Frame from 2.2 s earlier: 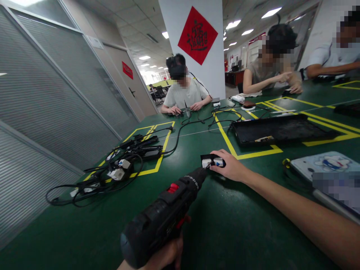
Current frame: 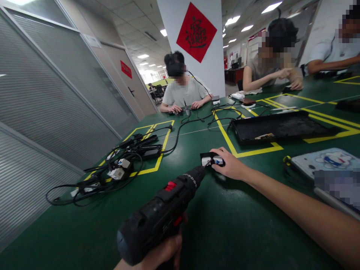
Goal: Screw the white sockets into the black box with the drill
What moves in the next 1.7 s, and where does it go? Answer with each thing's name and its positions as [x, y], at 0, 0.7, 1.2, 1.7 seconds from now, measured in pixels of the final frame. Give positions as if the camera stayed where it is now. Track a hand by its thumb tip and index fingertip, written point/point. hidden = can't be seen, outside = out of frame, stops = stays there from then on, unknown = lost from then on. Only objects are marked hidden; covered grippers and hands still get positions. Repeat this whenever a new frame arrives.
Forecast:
left hand: [184, 235]/[187, 219] [186, 236]/[190, 219] [189, 241]/[193, 211] [187, 239]/[193, 223]

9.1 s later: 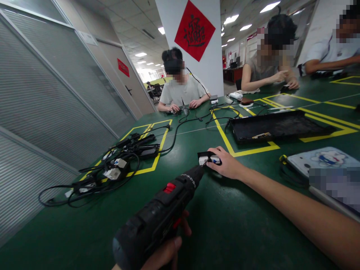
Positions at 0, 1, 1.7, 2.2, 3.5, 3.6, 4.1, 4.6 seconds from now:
left hand: [180, 239]/[185, 214] [184, 240]/[185, 221] [182, 238]/[185, 209] [181, 236]/[185, 222] [179, 232]/[182, 221] [180, 233]/[182, 221] [182, 235]/[184, 218] [179, 230]/[181, 213]

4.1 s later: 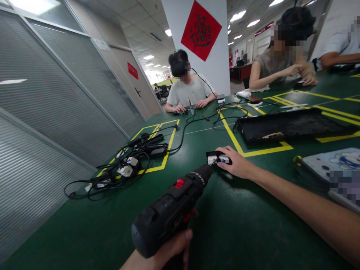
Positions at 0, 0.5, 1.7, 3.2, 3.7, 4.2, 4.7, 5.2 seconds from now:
black and red cordless drill: [172, 208] [172, 208] [172, 208] [174, 212] [180, 205] stops
left hand: [195, 230]/[195, 214] [192, 225]/[193, 210] [194, 227]/[195, 213] [195, 232]/[195, 216] [197, 226]/[199, 205] [193, 223]/[195, 203] [195, 225]/[198, 213] [198, 224]/[199, 212]

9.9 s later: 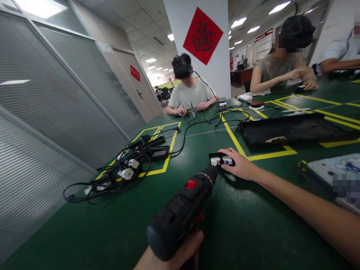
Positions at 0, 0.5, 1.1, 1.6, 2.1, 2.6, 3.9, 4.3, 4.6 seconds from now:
left hand: [202, 232]/[202, 213] [202, 231]/[199, 211] [205, 229]/[200, 217] [204, 233]/[202, 217] [206, 233]/[204, 218] [205, 235]/[205, 218] [208, 234]/[207, 217] [206, 236]/[205, 215] [208, 234]/[205, 235]

